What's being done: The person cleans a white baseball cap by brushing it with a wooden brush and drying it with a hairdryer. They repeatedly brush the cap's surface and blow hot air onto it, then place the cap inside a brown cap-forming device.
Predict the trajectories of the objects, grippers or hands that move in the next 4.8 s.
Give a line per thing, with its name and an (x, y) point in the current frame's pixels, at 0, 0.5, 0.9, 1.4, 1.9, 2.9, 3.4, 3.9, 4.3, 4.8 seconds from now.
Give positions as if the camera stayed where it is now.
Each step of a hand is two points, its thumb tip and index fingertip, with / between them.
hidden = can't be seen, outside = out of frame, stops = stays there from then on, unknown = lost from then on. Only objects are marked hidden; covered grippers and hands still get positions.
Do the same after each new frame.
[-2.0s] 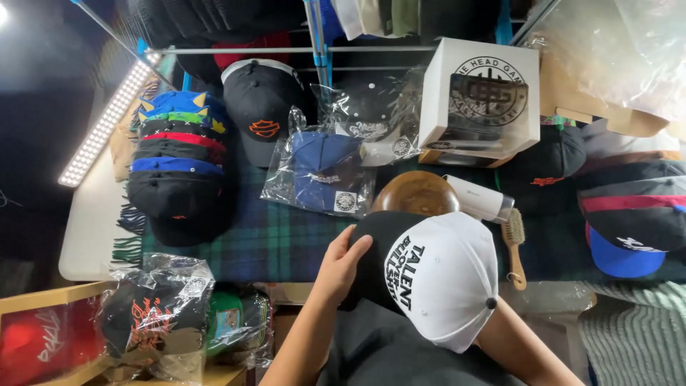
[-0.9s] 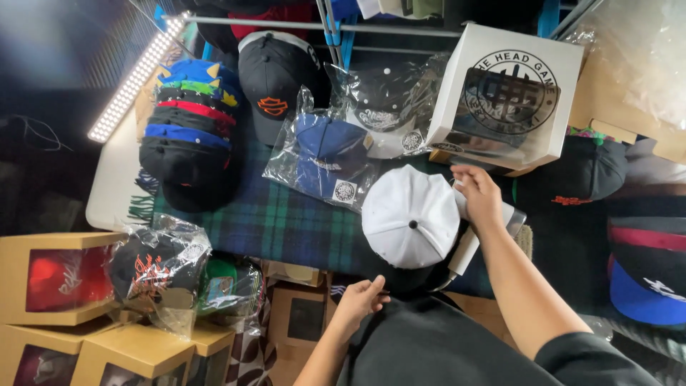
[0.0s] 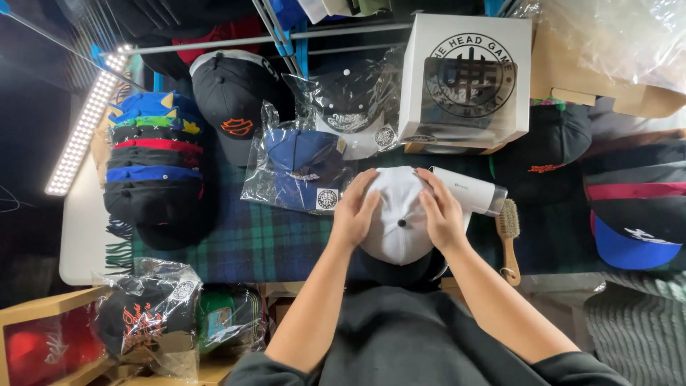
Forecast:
wooden brush: (508, 237) (508, 237) (508, 237) (512, 237) (419, 259) (424, 181) (467, 241) (450, 185) (419, 171) (458, 246)
left hand: (370, 192)/(371, 175) (361, 172)/(379, 169) (363, 261)/(365, 260) (365, 263)/(356, 251) (390, 251)/(347, 211) stops
right hand: (427, 192)/(421, 174) (432, 182)/(422, 182) (429, 255)/(429, 247) (503, 259)/(519, 248) (456, 258)/(444, 243) (442, 190)/(435, 175) (468, 259)/(465, 241) (447, 198)/(456, 203) (429, 179)/(419, 163) (461, 255)/(461, 236)

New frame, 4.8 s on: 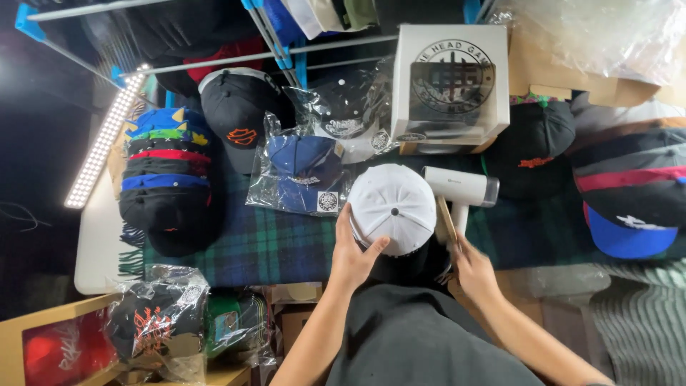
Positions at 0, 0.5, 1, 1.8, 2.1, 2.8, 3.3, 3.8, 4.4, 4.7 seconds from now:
wooden brush: (448, 228) (434, 280) (417, 295) (409, 226) (413, 260) (424, 169) (431, 276) (415, 277) (410, 293) (432, 244)
left hand: (388, 238)/(346, 204) (389, 238)/(346, 202) (387, 238)/(346, 203) (387, 238)/(344, 201) (383, 238)/(343, 203) (386, 237)/(343, 202) (386, 237)/(344, 202) (380, 242)/(345, 204) (360, 254)/(345, 224) (359, 260)/(353, 246)
right hand: (457, 245)/(456, 227) (439, 299)/(444, 277) (417, 316)/(427, 295) (414, 257)/(416, 238) (420, 285)/(421, 263) (445, 192)/(434, 173) (429, 304)/(438, 278) (406, 302)/(420, 280) (401, 316)/(420, 289) (419, 264)/(440, 244)

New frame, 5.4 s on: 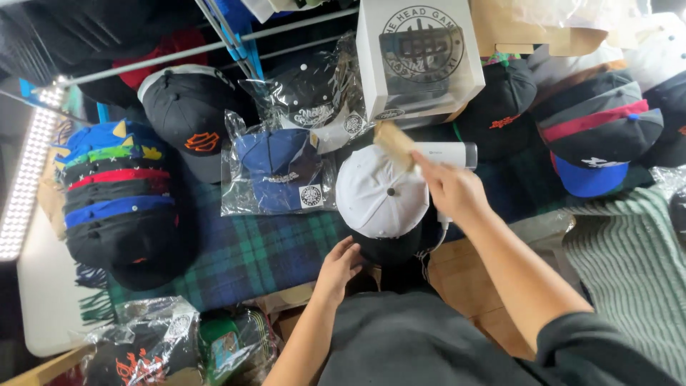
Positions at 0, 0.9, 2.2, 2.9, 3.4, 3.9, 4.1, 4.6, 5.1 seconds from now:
wooden brush: (403, 151) (407, 142) (425, 185) (470, 235) (336, 194) (309, 158) (368, 164) (325, 175) (344, 148)
left hand: (357, 244)/(351, 237) (357, 233)/(354, 228) (360, 239)/(358, 241) (354, 236)/(351, 233) (363, 212)/(355, 201) (323, 174)/(321, 166) (350, 178)/(356, 169) (321, 187)/(320, 171) (334, 165)/(335, 161)
right hand: (424, 174)/(412, 159) (429, 161)/(421, 151) (451, 194)/(437, 183) (484, 261)/(479, 239) (370, 244)/(361, 208) (414, 166)/(412, 149) (415, 168)/(409, 153) stops

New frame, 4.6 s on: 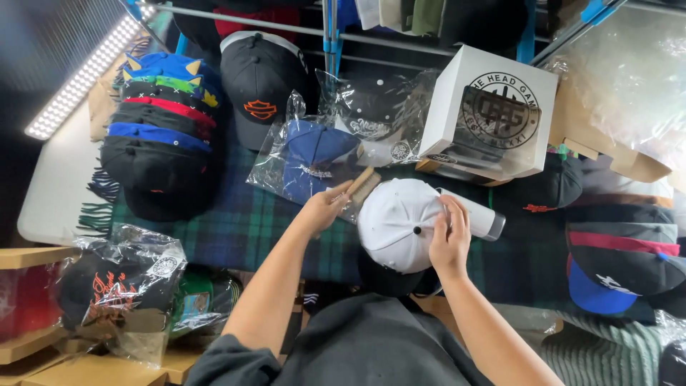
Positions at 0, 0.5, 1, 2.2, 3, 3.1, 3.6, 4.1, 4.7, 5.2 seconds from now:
wooden brush: (358, 188) (387, 171) (391, 210) (396, 208) (409, 223) (411, 227) (369, 198) (377, 237) (353, 209) (424, 210)
left hand: (350, 196)/(354, 181) (372, 183)/(373, 179) (363, 221)/(376, 212) (378, 232)/(382, 210) (394, 249)/(398, 238) (387, 253)/(391, 245) (367, 238)/(375, 221) (365, 263)/(360, 237) (352, 234)/(348, 210) (397, 217)/(408, 202)

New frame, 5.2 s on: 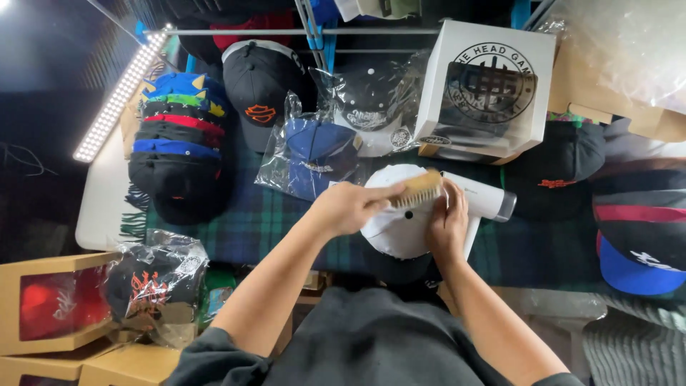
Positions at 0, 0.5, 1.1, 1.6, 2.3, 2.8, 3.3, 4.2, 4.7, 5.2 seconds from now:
wooden brush: (407, 192) (348, 200) (339, 222) (367, 261) (341, 294) (390, 267) (373, 246) (421, 214) (383, 254) (378, 280)
left hand: (380, 202)/(392, 186) (342, 215)/(344, 203) (341, 243)/(337, 222) (382, 281)/(363, 265) (369, 305)/(359, 299) (407, 285)/(379, 274) (405, 266)/(391, 251) (427, 238)/(422, 219) (404, 272)/(380, 257) (390, 296)/(368, 282)
right hand: (443, 198)/(442, 181) (443, 198)/(440, 184) (432, 191)/(417, 182) (392, 187)/(381, 175) (393, 185)/(382, 175) (393, 185)/(382, 173) (403, 180)/(387, 172) (436, 180)/(427, 140) (407, 179)/(396, 169) (410, 176)/(395, 169)

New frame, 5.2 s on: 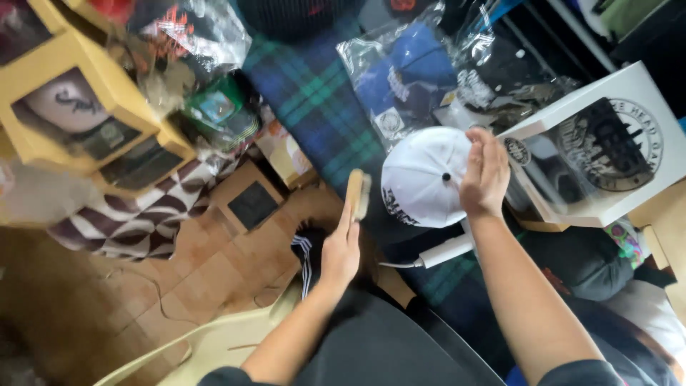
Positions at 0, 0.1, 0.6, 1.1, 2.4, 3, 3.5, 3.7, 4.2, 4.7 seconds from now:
wooden brush: (356, 203) (361, 206) (366, 203) (385, 232) (418, 182) (517, 178) (497, 261) (490, 291) (493, 311) (493, 317)
left hand: (354, 222)/(346, 197) (359, 236)/(352, 211) (373, 229)/(369, 218) (356, 233)/(367, 227) (382, 180)/(396, 177) (478, 171)/(476, 174) (433, 245)/(424, 242) (467, 281)/(465, 275) (410, 260)/(405, 260) (394, 170)/(392, 148)
right hand: (479, 140)/(470, 126) (478, 139)/(469, 129) (476, 141)/(466, 131) (474, 140)/(468, 130) (456, 215)/(460, 205) (390, 232)/(400, 233) (409, 274)/(402, 266) (433, 307)/(423, 291) (492, 298)/(494, 309) (436, 243)/(451, 250)

